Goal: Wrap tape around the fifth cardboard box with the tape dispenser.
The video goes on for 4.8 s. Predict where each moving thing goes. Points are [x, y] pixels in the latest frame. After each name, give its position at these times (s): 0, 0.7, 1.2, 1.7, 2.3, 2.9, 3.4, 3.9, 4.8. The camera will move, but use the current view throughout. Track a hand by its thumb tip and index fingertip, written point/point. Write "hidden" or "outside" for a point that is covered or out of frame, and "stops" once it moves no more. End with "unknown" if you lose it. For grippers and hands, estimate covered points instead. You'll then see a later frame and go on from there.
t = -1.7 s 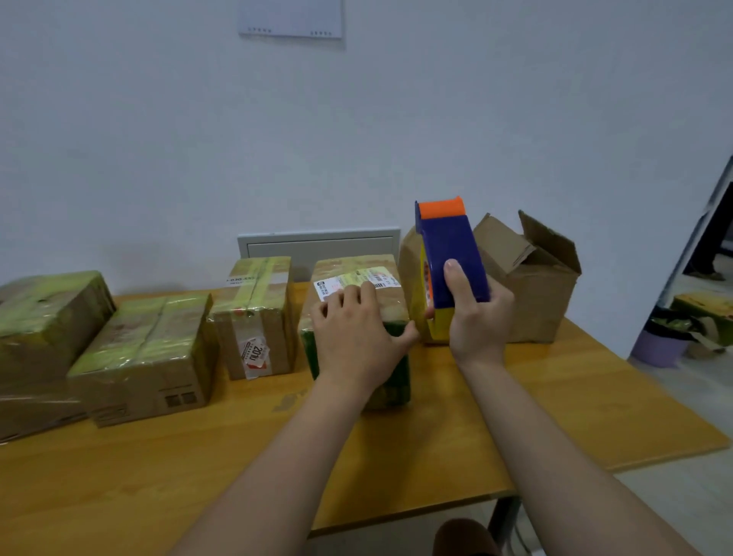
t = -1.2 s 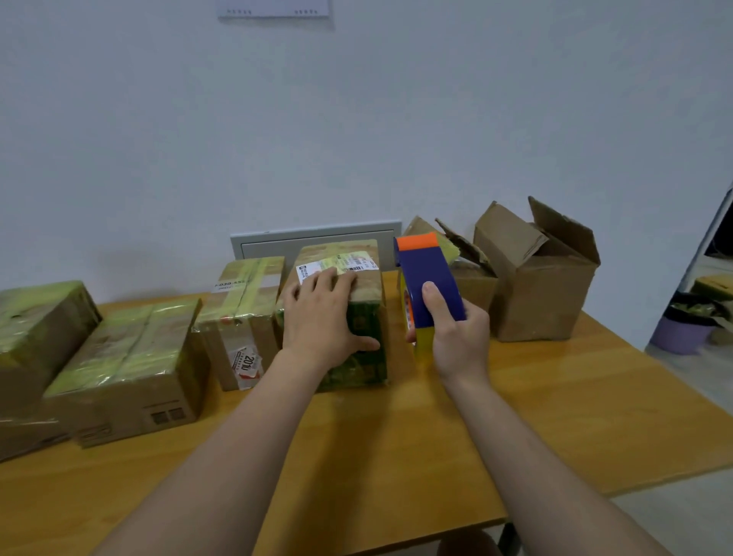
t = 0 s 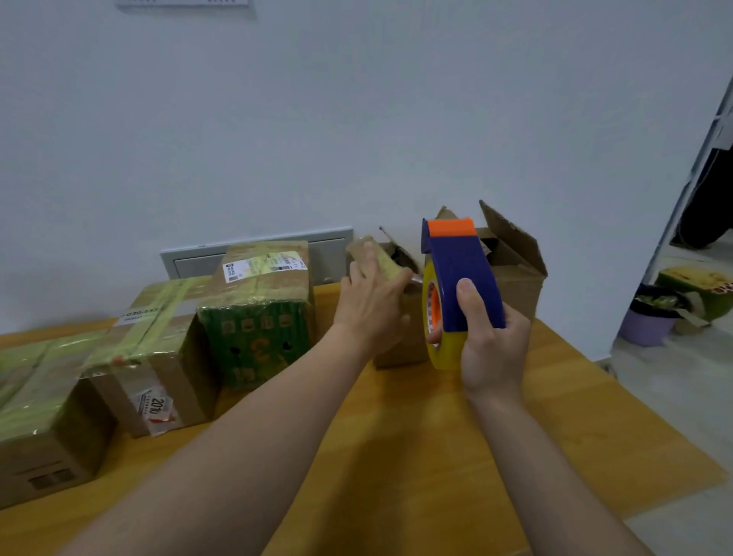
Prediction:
blue and orange tape dispenser with yellow tape: [458, 289] [441, 290] [311, 336] [289, 312] [294, 362] [284, 375] [243, 395] [287, 392] [303, 393]
brown cardboard box with white and blue label: [395, 307] [334, 395] [241, 547] [256, 520] [234, 543] [233, 549] stops
left hand: [409, 313]/[406, 269] [373, 323]/[322, 338] [260, 412]/[203, 405] [248, 411]/[277, 370] [238, 503]/[256, 420] [140, 349]/[178, 367] [176, 407]/[184, 403] [211, 406]/[215, 407] [203, 413]/[198, 415]
right hand: [465, 283]/[452, 289] [447, 277]/[434, 295] [319, 297]/[309, 327] [302, 276]/[292, 282] [293, 305]/[278, 334] [257, 330]/[283, 357] [216, 337]/[255, 380] [239, 340]/[280, 357] [243, 347]/[286, 385]

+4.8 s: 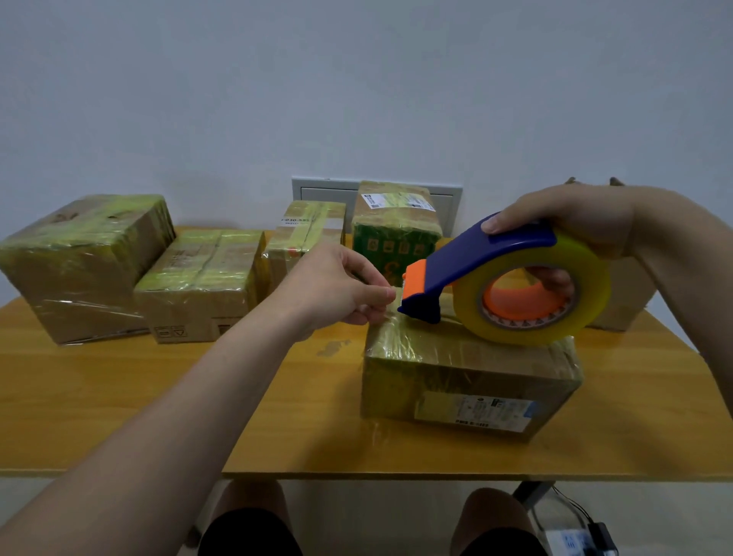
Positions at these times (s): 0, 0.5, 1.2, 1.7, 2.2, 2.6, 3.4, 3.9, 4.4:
blue and orange tape dispenser with yellow tape: [515, 280] [499, 275] [500, 276] [505, 274] [568, 276] [600, 291] [588, 293] [606, 291] [627, 302]
brown cardboard box with white and blue label: [467, 369] [467, 369] [467, 369] [467, 369] [469, 366] [471, 367] [458, 370] [406, 365] [422, 364]
left hand: [391, 293]/[386, 294] [389, 291]/[384, 292] [395, 271]/[410, 295] [395, 274]/[408, 296] [395, 278]/[410, 293] [402, 275]/[412, 287] [443, 385]/[443, 292] [404, 376]/[400, 288] [477, 385]/[454, 289]
right hand: [483, 232]/[487, 277] [454, 228]/[472, 271] [489, 225]/[479, 268] [508, 229]/[476, 268] [567, 222]/[553, 275] [600, 241]/[569, 287] [590, 239]/[564, 287] [616, 242]/[570, 286] [632, 256]/[604, 298]

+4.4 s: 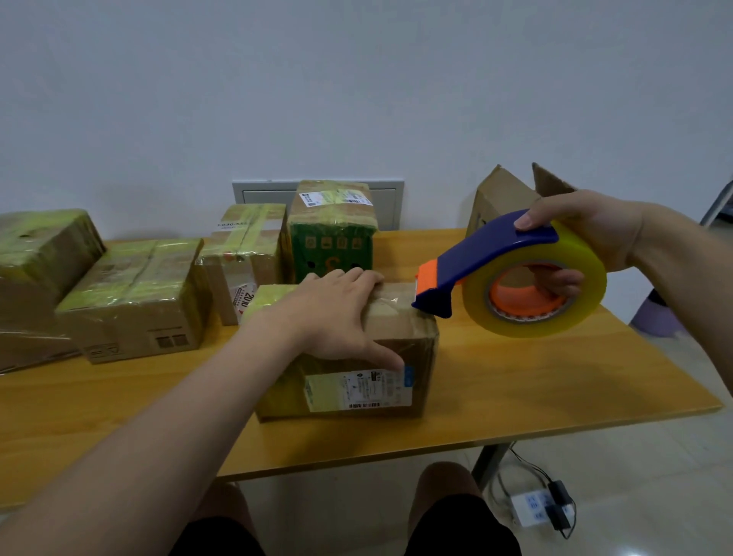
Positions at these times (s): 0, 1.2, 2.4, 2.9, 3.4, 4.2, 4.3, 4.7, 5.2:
blue and orange tape dispenser with yellow tape: [520, 273] [544, 308] [534, 282] [513, 288] [492, 294] [451, 205] [436, 196] [409, 218] [441, 218]
brown cardboard box with white and blue label: [340, 350] [340, 350] [339, 350] [336, 348] [332, 349] [404, 356] [403, 353] [394, 337] [394, 337]
left hand: [405, 365]/[387, 278] [447, 372]/[441, 276] [451, 368]/[453, 263] [438, 386]/[433, 280] [454, 378]/[424, 298] [473, 355]/[491, 343] [463, 356]/[491, 341] [382, 278]/[378, 295] [396, 247]/[375, 264]
right hand: [517, 232]/[505, 272] [545, 271]/[519, 304] [519, 255]/[513, 277] unknown

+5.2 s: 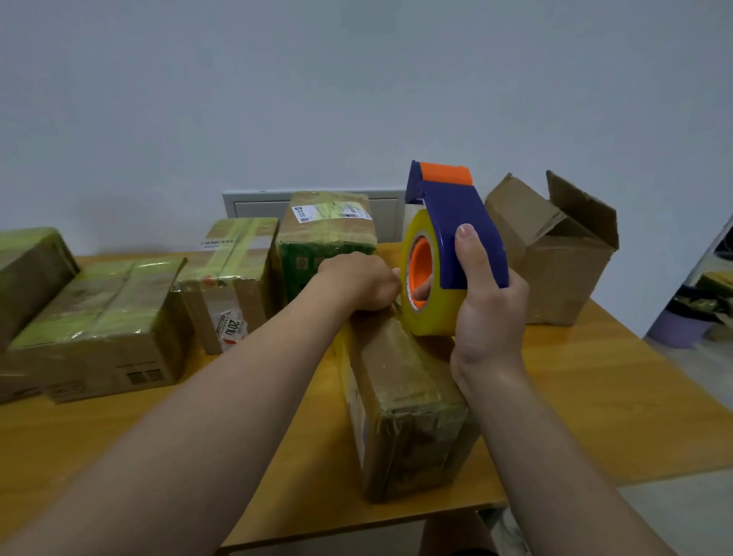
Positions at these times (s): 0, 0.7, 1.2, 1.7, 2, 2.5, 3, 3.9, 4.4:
blue and orange tape dispenser with yellow tape: [450, 246] [437, 248] [433, 252] [473, 263] [475, 288] [463, 293] [536, 343] [565, 355] [559, 353]
left hand: [398, 269]/[373, 287] [394, 298]/[386, 272] [458, 398]/[403, 303] [410, 312]/[390, 284] [333, 201]/[378, 252] [344, 255]/[352, 269] [361, 330]/[362, 341] [344, 363]/[340, 371] [340, 369]/[328, 361]
right hand: [462, 228]/[441, 238] [440, 235]/[424, 246] [443, 237]/[420, 250] [516, 204]/[468, 236] [517, 218]/[454, 255] [492, 223]/[451, 273] [560, 275]/[534, 324] [564, 315]/[537, 330] [557, 309]/[534, 328]

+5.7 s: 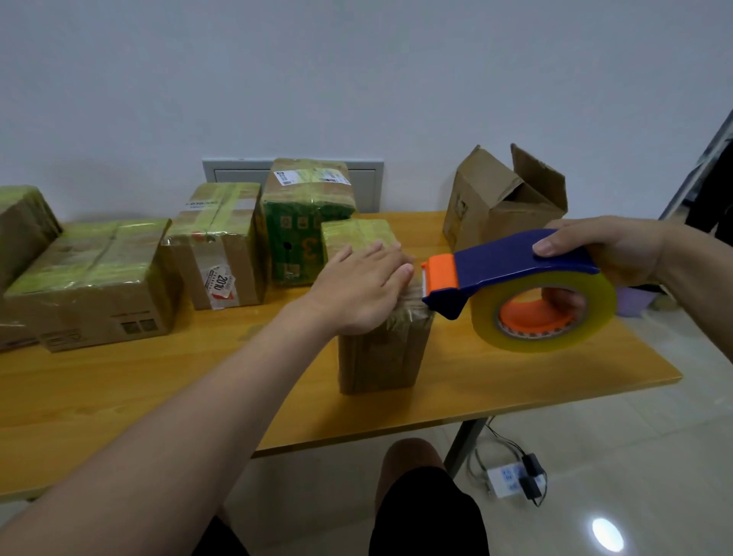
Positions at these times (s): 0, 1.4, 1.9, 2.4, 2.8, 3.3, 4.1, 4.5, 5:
blue and orange tape dispenser with yellow tape: [529, 289] [518, 301] [494, 320] [472, 337] [442, 198] [377, 177] [382, 176] [373, 175] [371, 176]
brown cardboard box with white and blue label: [378, 310] [358, 311] [357, 313] [355, 313] [357, 310] [357, 310] [366, 304] [366, 303] [362, 299]
left hand: [407, 262]/[412, 251] [418, 269]/[409, 279] [405, 252]/[415, 277] [401, 254]/[400, 261] [366, 242]/[359, 257] [346, 254]/[346, 254] [397, 330]/[376, 273] [400, 354]/[367, 275] [420, 308]/[371, 275]
right hand: [534, 253]/[516, 278] [496, 269]/[502, 285] unknown

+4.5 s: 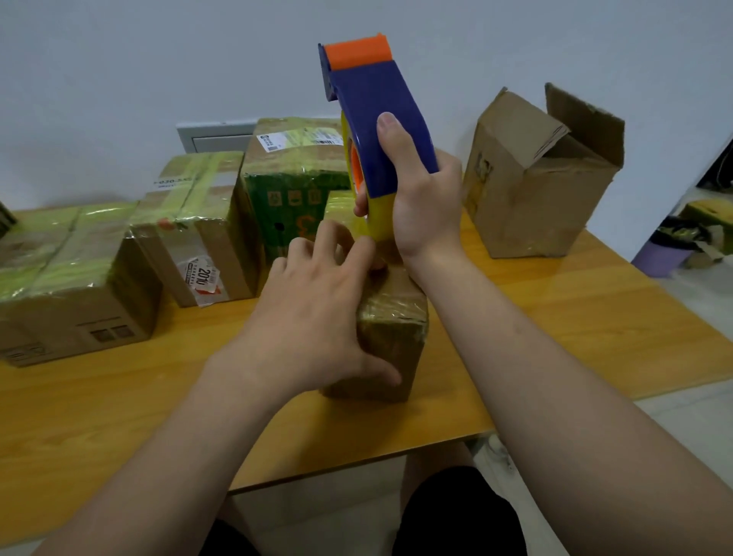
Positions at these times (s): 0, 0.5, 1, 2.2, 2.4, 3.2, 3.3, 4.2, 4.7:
blue and orange tape dispenser with yellow tape: [378, 132] [374, 135] [378, 137] [337, 151] [344, 149] [385, 139] [385, 152] [449, 164] [407, 159]
brown cardboard box with white and blue label: [376, 300] [370, 296] [371, 295] [369, 307] [370, 307] [364, 305] [360, 314] [408, 304] [388, 293]
left hand: [421, 371]/[376, 265] [446, 309]/[381, 267] [454, 310]/[375, 265] [308, 267]/[342, 273] [317, 275]/[344, 279] [431, 314]/[367, 297] [406, 327]/[365, 298] [415, 338]/[394, 256] [380, 303]/[365, 240]
right hand: [387, 129]/[368, 158] [385, 128]/[366, 162] [391, 144]/[367, 167] [345, 174]/[342, 198] [350, 171]/[345, 197] [393, 130]/[372, 168] [400, 121]/[377, 170] [491, 128]/[448, 138] [456, 118]/[407, 131]

